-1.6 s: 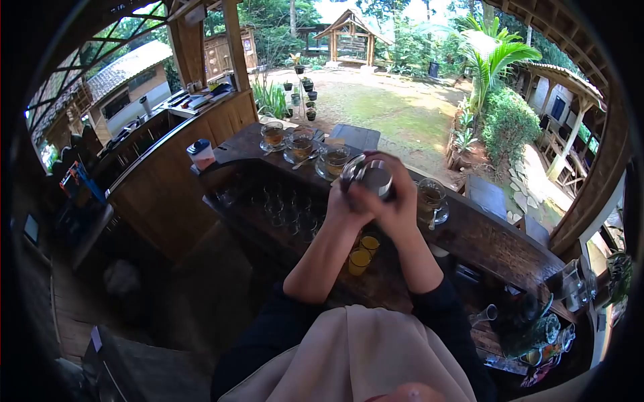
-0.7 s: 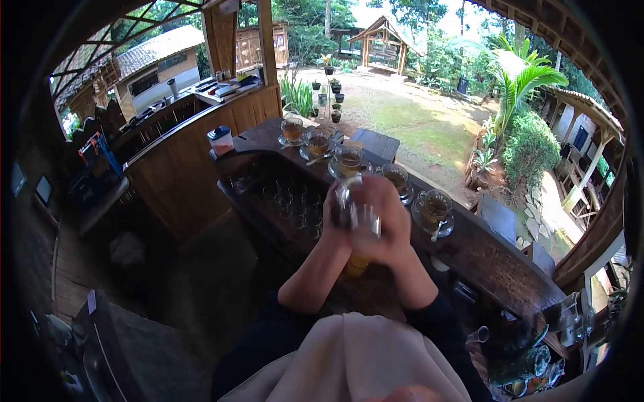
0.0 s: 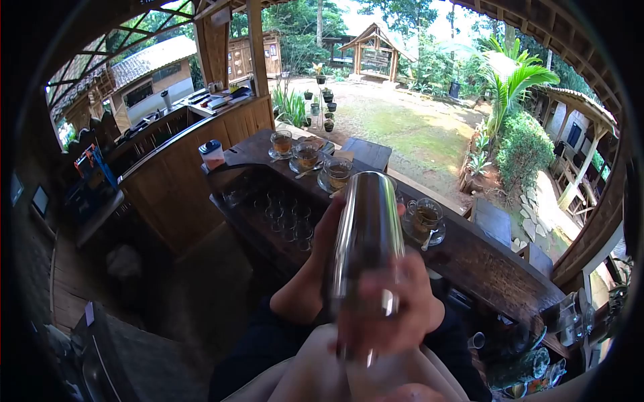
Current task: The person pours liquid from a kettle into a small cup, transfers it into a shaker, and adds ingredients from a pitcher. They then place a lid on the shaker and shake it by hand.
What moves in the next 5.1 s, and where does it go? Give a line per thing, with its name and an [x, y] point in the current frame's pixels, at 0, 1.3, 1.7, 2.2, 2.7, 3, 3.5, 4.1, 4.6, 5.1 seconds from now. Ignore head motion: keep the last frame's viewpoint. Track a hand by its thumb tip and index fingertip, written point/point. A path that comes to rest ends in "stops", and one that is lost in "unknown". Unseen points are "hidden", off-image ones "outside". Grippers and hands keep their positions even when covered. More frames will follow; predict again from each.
stainless steel cocktail shaker: [366, 256] [365, 227] [358, 213] [363, 212] [349, 225] [350, 240] [346, 234] [399, 183] [512, 208] [572, 303]
left hand: [330, 202]/[376, 195] [341, 197]/[367, 199] [327, 199]/[353, 197] [327, 200]/[350, 195] [317, 194]/[345, 187] [312, 184]/[355, 177] [307, 190]/[337, 183] [365, 155]/[389, 153] [483, 163]/[506, 171] [587, 236]/[599, 249]
right hand: [346, 315]/[351, 321] [347, 269]/[360, 238] [344, 252]/[357, 223] [348, 243]/[360, 212] [331, 255]/[338, 230] [329, 276]/[333, 269] [341, 270]/[349, 257] [383, 208]/[402, 177] [495, 233]/[522, 204] [565, 329]/[587, 326]

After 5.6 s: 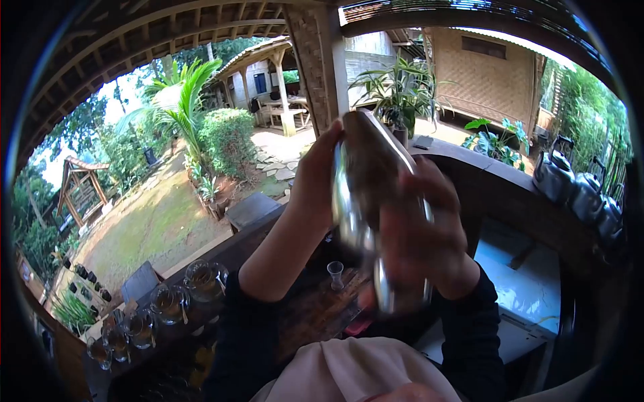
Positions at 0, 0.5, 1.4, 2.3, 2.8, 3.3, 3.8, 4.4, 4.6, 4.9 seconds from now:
stainless steel cocktail shaker: [378, 206] [397, 205] [369, 183] [226, 264] [193, 368] outside outside outside outside outside
left hand: [331, 130]/[365, 129] [364, 109]/[400, 111] [330, 126]/[351, 122] [186, 260]/[194, 243] [137, 346]/[147, 316] outside/[131, 396] outside unknown
right hand: [367, 261]/[386, 248] [368, 261]/[384, 243] [374, 218]/[390, 191] [255, 297]/[239, 274] [225, 399]/[209, 396] outside outside outside outside outside

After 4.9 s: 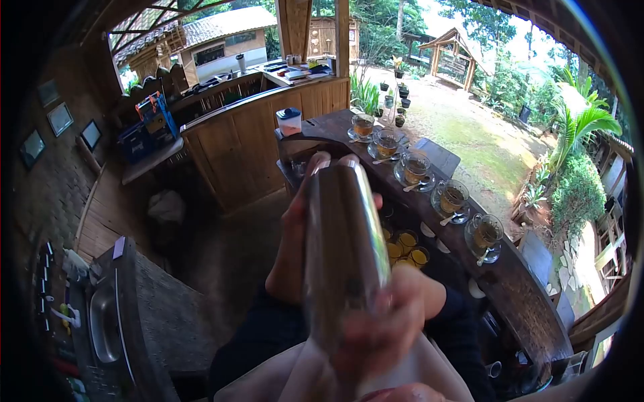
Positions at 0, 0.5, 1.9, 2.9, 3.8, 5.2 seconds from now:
stainless steel cocktail shaker: [347, 256] [361, 246] [406, 220] [587, 257] hidden hidden
left hand: [290, 183]/[348, 163] [314, 162]/[369, 153] [373, 132]/[417, 133] [592, 210]/[603, 223] unknown
right hand: [344, 316]/[341, 329] [359, 304]/[347, 312] [393, 263]/[394, 265] [574, 274]/[599, 267] unknown

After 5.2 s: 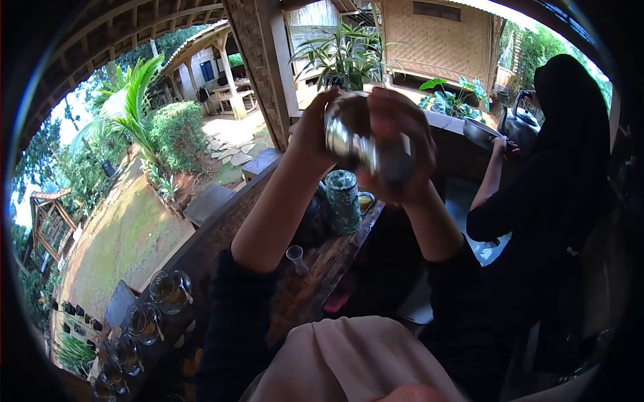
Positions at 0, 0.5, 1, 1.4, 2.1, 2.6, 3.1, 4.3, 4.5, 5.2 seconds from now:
stainless steel cocktail shaker: [360, 136] [347, 116] [361, 118] [365, 132] [364, 160] [354, 178] [342, 186] [346, 126] [363, 192] [313, 114]
left hand: [331, 96]/[351, 98] [329, 104]/[350, 104] [336, 104]/[358, 103] [345, 100]/[376, 102] [333, 104]/[365, 104] [330, 112]/[359, 112] [315, 114]/[353, 111] [300, 106]/[328, 102] [305, 105]/[338, 101] [281, 116]/[299, 112]
right hand: [352, 167]/[374, 129] [341, 134]/[355, 96] [363, 148]/[371, 111] [364, 154]/[376, 111] [373, 184]/[385, 147] [360, 215]/[370, 183] [340, 208]/[351, 174] [338, 161]/[361, 107] [345, 245]/[377, 239] [319, 135]/[325, 103]

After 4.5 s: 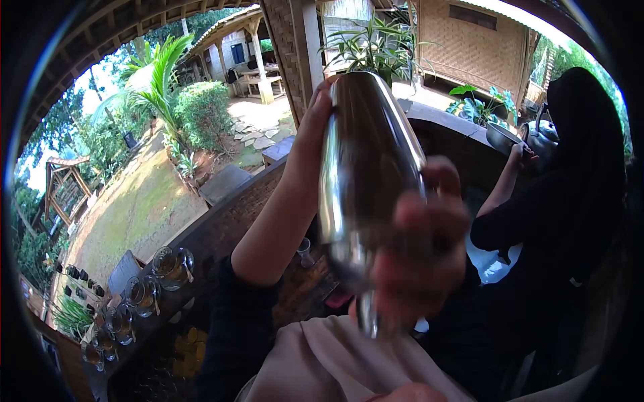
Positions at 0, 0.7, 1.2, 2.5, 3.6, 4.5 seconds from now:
stainless steel cocktail shaker: [370, 196] [331, 106] [246, 144] outside outside outside
left hand: [321, 96]/[357, 95] [300, 105]/[319, 102] [222, 150]/[240, 138] unknown
right hand: [342, 252]/[373, 254] [332, 128]/[342, 96] [247, 167]/[248, 131] outside outside outside

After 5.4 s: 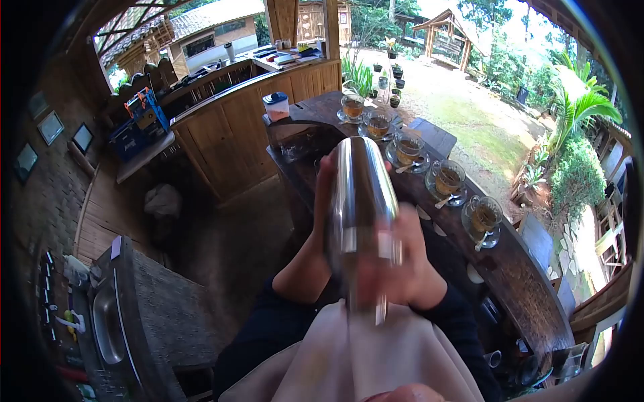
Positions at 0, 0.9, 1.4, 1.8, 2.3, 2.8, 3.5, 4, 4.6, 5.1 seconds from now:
stainless steel cocktail shaker: [363, 223] [352, 249] [347, 237] [342, 221] [337, 231] [357, 230] [344, 186] [371, 169] [502, 208] [593, 304]
left hand: [324, 161]/[374, 160] [311, 167]/[382, 157] [283, 175]/[340, 145] [280, 148]/[358, 125] [294, 157]/[353, 148] [313, 160]/[375, 152] [332, 168]/[362, 166] [353, 166]/[381, 162] [464, 149]/[493, 162] [604, 226]/[613, 248]
right hand: [361, 278]/[360, 280] [341, 308]/[329, 331] [332, 300]/[331, 331] [322, 309]/[325, 323] [332, 317]/[324, 335] [340, 281]/[339, 301] [335, 212]/[337, 171] [357, 188]/[370, 154] [495, 222]/[525, 196] unknown

